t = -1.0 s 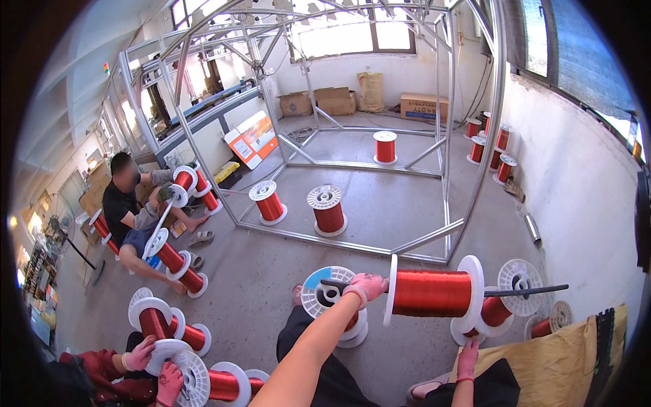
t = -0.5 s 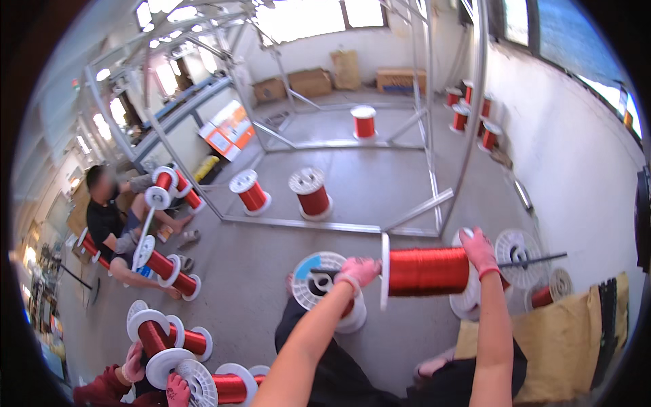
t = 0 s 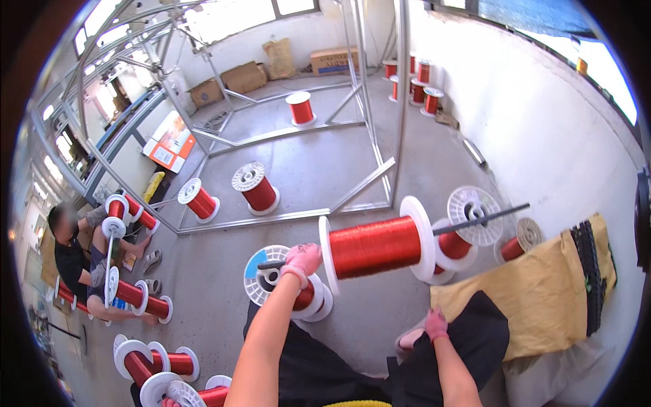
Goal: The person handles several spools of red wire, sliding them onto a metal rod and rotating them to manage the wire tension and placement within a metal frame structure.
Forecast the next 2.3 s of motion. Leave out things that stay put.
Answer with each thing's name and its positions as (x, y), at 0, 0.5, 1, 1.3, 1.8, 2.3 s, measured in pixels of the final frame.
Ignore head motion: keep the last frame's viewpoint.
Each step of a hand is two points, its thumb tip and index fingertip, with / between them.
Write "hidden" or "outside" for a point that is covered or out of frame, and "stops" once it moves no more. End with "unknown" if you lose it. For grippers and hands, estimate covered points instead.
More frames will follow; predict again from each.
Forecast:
left hand: (322, 251)/(316, 253) (316, 249)/(311, 252) (317, 250)/(313, 252) (313, 255)/(311, 255) (309, 253)/(308, 255) (317, 252)/(312, 255)
right hand: (429, 305)/(432, 300) (446, 246)/(443, 246) (404, 196)/(416, 198) (420, 239)/(430, 230) (423, 294)/(431, 288) (447, 235)/(451, 225)

